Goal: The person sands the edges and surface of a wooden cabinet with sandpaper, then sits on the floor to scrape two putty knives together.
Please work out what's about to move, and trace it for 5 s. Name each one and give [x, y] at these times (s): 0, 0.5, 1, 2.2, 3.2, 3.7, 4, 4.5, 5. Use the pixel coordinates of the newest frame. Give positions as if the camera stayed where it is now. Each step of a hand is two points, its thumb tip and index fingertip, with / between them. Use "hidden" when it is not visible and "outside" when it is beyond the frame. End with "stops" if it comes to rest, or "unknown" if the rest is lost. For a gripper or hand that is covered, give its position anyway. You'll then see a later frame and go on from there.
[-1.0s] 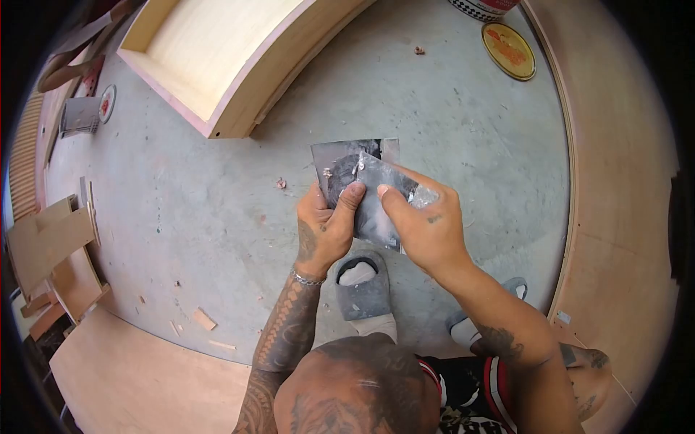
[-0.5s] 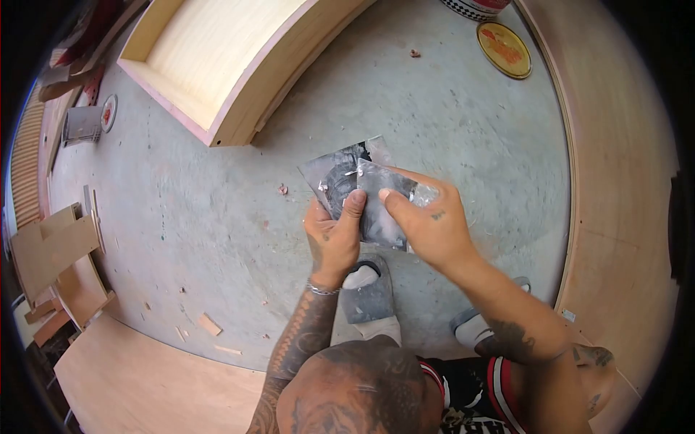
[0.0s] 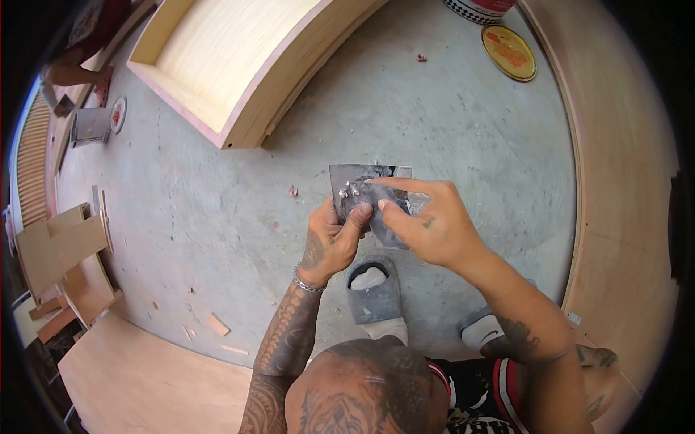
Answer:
dark metal putty scraper: [354, 188] [347, 188] [352, 193] [359, 193] [349, 192] [350, 195] [350, 182] [358, 185] [368, 203]
gray putty scraper with taped grip: [393, 213] [398, 210] [396, 213] [391, 215] [395, 213] [394, 219] [400, 207] [403, 210] [424, 170]
left hand: [367, 206]/[366, 203] [367, 200]/[366, 196] [367, 208]/[368, 200] [372, 208]/[372, 197] [363, 193]/[368, 195] [365, 200]/[365, 198] [370, 184]/[370, 183] [374, 192]/[376, 194] [380, 204]/[378, 204]
right hand: [391, 203]/[381, 183] [395, 197]/[387, 179] [393, 204]/[386, 189] [391, 205]/[383, 191] [395, 199]/[395, 185] [395, 205]/[394, 187] [398, 189]/[391, 175] [394, 201]/[388, 188] [418, 177]/[414, 162]

